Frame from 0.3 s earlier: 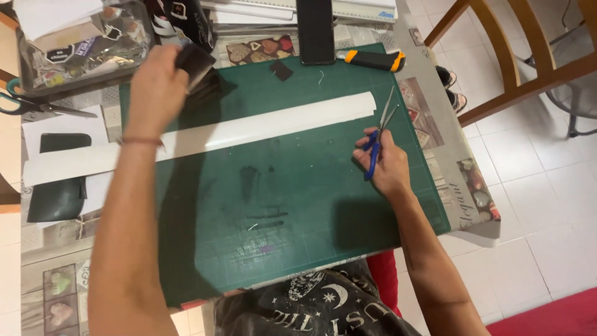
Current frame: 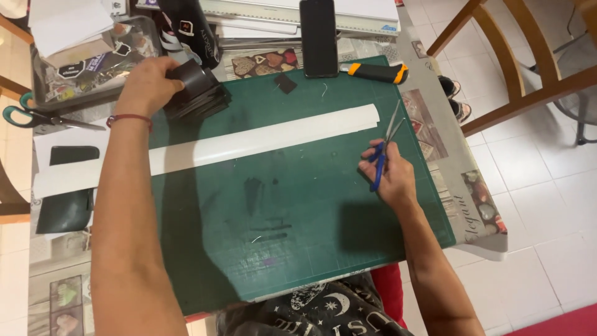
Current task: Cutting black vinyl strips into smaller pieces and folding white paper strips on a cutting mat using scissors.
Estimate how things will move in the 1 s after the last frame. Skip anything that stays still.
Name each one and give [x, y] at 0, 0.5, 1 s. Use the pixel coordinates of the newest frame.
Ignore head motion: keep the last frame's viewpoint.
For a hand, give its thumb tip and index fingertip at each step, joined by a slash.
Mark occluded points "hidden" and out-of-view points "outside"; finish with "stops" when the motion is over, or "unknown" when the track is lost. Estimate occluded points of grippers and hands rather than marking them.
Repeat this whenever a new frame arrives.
stack of black vinyl pieces: [191, 81] [205, 90] [205, 90]
blue-handled scissors: [383, 149] [382, 149] [417, 143]
left hand: [181, 83]/[180, 73] [201, 76]/[194, 47] [276, 149]/[269, 132]
right hand: [362, 162]/[371, 148] [360, 162]/[375, 146] [384, 159]/[440, 129]

